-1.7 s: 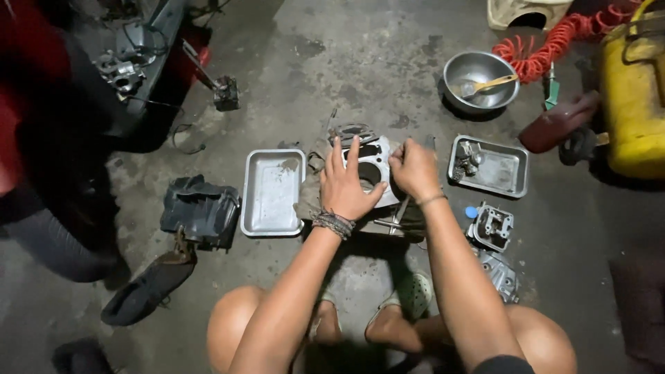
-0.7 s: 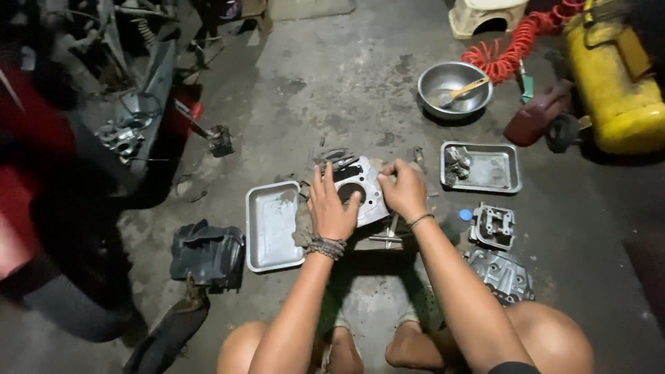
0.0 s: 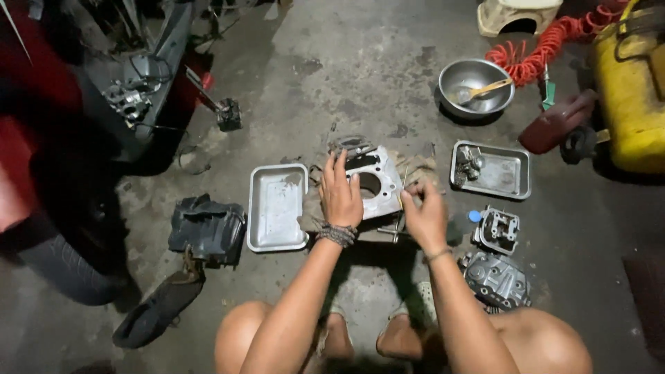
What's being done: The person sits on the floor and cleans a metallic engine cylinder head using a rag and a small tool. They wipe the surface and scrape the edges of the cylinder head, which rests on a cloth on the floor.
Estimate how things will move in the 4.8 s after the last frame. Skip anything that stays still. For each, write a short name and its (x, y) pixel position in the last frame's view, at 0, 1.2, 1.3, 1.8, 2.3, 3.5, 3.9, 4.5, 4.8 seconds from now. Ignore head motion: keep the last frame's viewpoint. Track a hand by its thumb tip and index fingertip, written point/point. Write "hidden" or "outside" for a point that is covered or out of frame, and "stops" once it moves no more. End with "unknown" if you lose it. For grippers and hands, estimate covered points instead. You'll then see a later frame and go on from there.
small yellowish scraper tool: (405, 186) (407, 194) (408, 181) (409, 178) (431, 172) hidden hidden hidden hidden
left hand: (353, 174)/(344, 150) (355, 178)/(330, 155) (357, 181)/(331, 158) (356, 179)/(332, 159) (356, 177)/(329, 157) (357, 180)/(328, 158) (356, 183)/(328, 161) (391, 203)/(377, 196) (394, 211)/(373, 202)
right hand: (403, 195)/(410, 195) (405, 204)/(413, 205) (404, 188)/(414, 188) (406, 185)/(412, 185) (432, 175)/(440, 176) (401, 189)/(409, 189) (408, 184)/(415, 185) (401, 175)/(410, 176) (397, 185)/(408, 184)

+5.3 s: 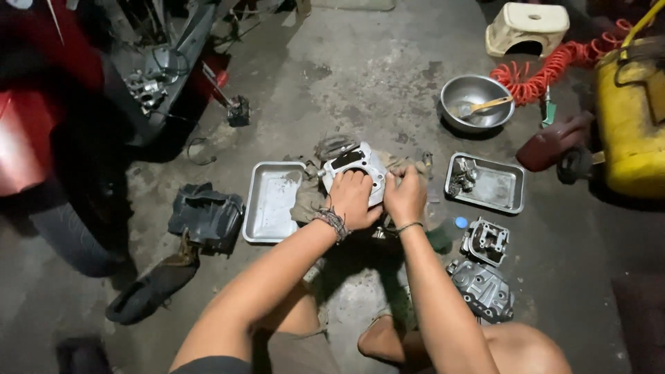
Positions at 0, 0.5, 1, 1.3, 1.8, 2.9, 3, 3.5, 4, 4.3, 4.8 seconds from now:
right hand: (390, 176)/(397, 176) (411, 181)/(416, 186) (392, 162)/(401, 167) (392, 164)/(402, 163) (389, 174)/(399, 176) (388, 169)/(398, 175) (387, 178)/(395, 184) (385, 185)/(396, 189) (392, 172)/(404, 177) (392, 176)/(401, 181) (390, 168)/(403, 172)

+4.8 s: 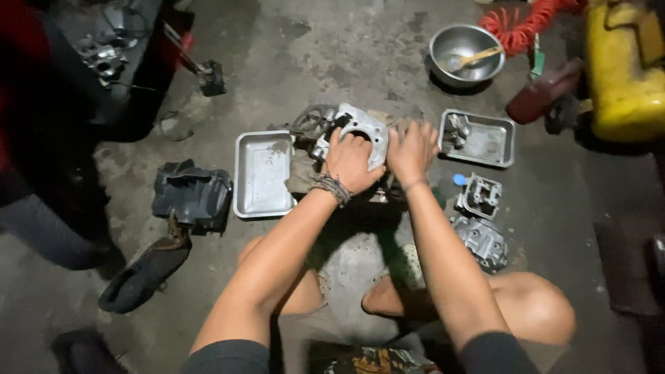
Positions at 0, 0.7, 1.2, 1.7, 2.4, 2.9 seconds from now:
small yellowish scraper tool: hidden hidden (392, 145) (440, 139) hidden hidden
dirty beige rag: (395, 123) (395, 123) (395, 123) (395, 123) (410, 150) (394, 134)
right hand: (391, 131)/(404, 135) (391, 135)/(405, 137) (396, 136)/(405, 142) (449, 128)/(453, 135) (429, 140)/(431, 143) (396, 160)/(390, 139)

